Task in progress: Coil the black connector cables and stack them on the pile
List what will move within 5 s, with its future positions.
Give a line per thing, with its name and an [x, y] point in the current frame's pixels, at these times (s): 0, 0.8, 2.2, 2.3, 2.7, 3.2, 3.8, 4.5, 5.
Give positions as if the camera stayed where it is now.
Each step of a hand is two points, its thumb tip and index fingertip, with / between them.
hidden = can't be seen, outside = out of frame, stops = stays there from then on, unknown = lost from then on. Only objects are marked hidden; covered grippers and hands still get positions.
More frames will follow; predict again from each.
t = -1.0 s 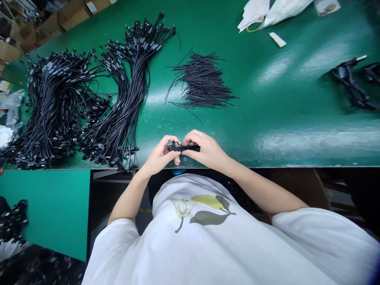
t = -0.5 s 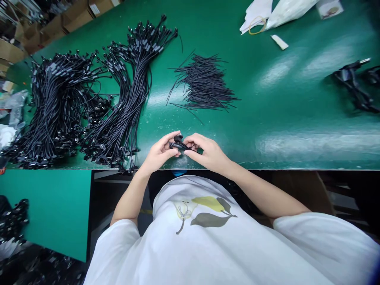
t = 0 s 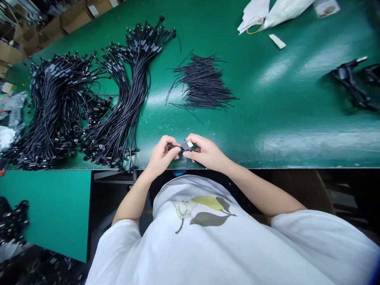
black connector cable: [183, 147] [181, 144] [180, 146] [180, 145] [174, 142] [176, 150] [175, 151] [179, 150] [175, 153]
left hand: [180, 149]/[176, 146] [176, 144]/[173, 138] [177, 146]/[174, 141] [175, 146]/[174, 140] [172, 145]/[171, 138] [168, 151]/[174, 144] [172, 157]/[174, 151] stops
right hand: [184, 152]/[187, 149] [182, 149]/[183, 141] [187, 146]/[187, 147] [188, 146]/[186, 146] [184, 143]/[181, 145] [181, 150]/[178, 148] [180, 150]/[181, 153] [184, 151]/[177, 151] [180, 150]/[179, 154]

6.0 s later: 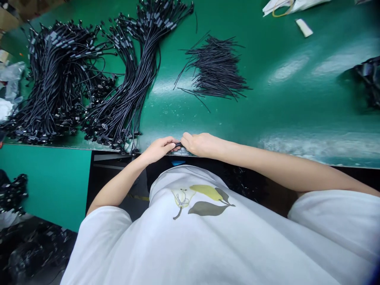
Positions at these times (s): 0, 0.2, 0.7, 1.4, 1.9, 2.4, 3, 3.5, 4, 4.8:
black connector cable: [179, 145] [177, 150] [178, 145] [183, 145] [178, 144] [179, 133] [214, 112] [336, 91] [323, 77] outside
black connector cable: hidden hidden hidden hidden hidden hidden hidden hidden [136, 114] [96, 67]
left hand: [176, 144]/[180, 146] [175, 146]/[176, 152] [179, 147]/[178, 145] [179, 143]/[178, 143] [175, 135]/[177, 139] [176, 133]/[179, 128] [196, 137]/[196, 118] unknown
right hand: [190, 143]/[189, 145] [188, 147]/[188, 147] [186, 145]/[188, 145] [182, 150]/[183, 145] [183, 146]/[180, 138] [182, 140]/[179, 123] [199, 120]/[197, 122] [307, 114]/[333, 93] [314, 88]/[320, 82] [115, 22]/[125, 27]

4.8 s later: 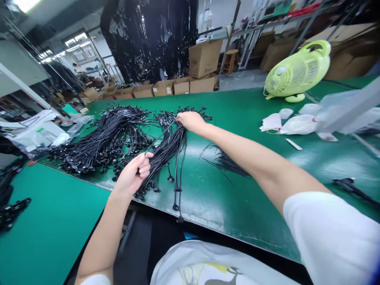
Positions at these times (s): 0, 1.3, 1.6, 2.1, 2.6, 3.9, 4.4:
black connector cable: [160, 138] [200, 169] [207, 171] [212, 160] [199, 171] [223, 176] [227, 194]
left hand: [150, 156]/[156, 157] [184, 162]/[189, 163] [193, 179]/[198, 186] [168, 178]/[171, 182] [172, 160]/[175, 163] [217, 187]/[223, 185] [230, 197]/[225, 203]

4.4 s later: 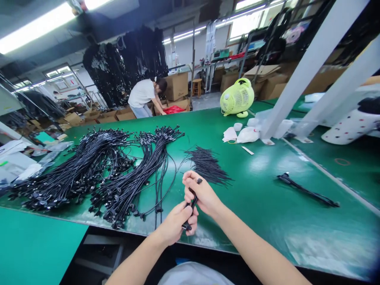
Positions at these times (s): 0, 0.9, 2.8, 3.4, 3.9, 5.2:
black connector cable: [192, 204] [193, 204] [190, 192] [183, 204] [182, 199] [187, 224]
right hand: [183, 179]/[184, 181] [198, 212]/[192, 207] [192, 213]/[184, 212] [190, 203]/[188, 201] [186, 191]/[191, 201] [190, 227]/[196, 220]

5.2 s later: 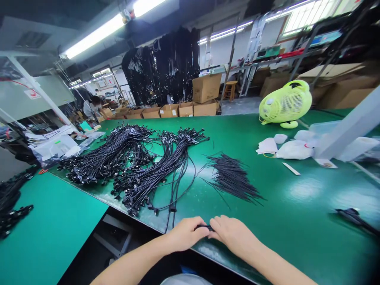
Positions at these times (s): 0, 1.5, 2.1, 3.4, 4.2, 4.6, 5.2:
black connector cable: [207, 227] [330, 224] [330, 224] hidden hidden hidden hidden
black connector cable: hidden [175, 186] [172, 185] [170, 173] [178, 163] [192, 157] [189, 146]
left hand: [206, 229]/[206, 235] [169, 204]/[170, 207] [164, 203]/[169, 204] [149, 178]/[150, 166] [160, 171]/[159, 166] [194, 151]/[184, 140] [185, 139]/[183, 134]
right hand: [206, 233]/[214, 228] [268, 213]/[267, 198] [177, 171]/[179, 170] [191, 166]/[185, 169] [188, 148]/[188, 150] [195, 143]/[195, 145] [188, 144]/[190, 143]

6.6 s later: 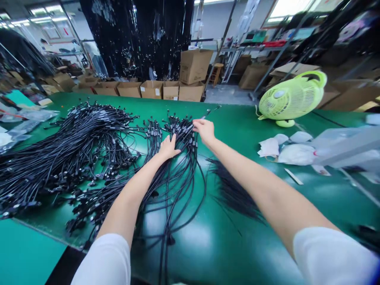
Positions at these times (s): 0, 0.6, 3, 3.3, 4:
black connector cable: [197, 124] [202, 140] [298, 248] outside outside
left hand: [180, 150]/[175, 134] [178, 154]/[183, 155] [143, 271]/[140, 271] outside/[166, 282] outside/[213, 276]
right hand: [191, 122]/[191, 121] [272, 136]/[275, 121] unknown

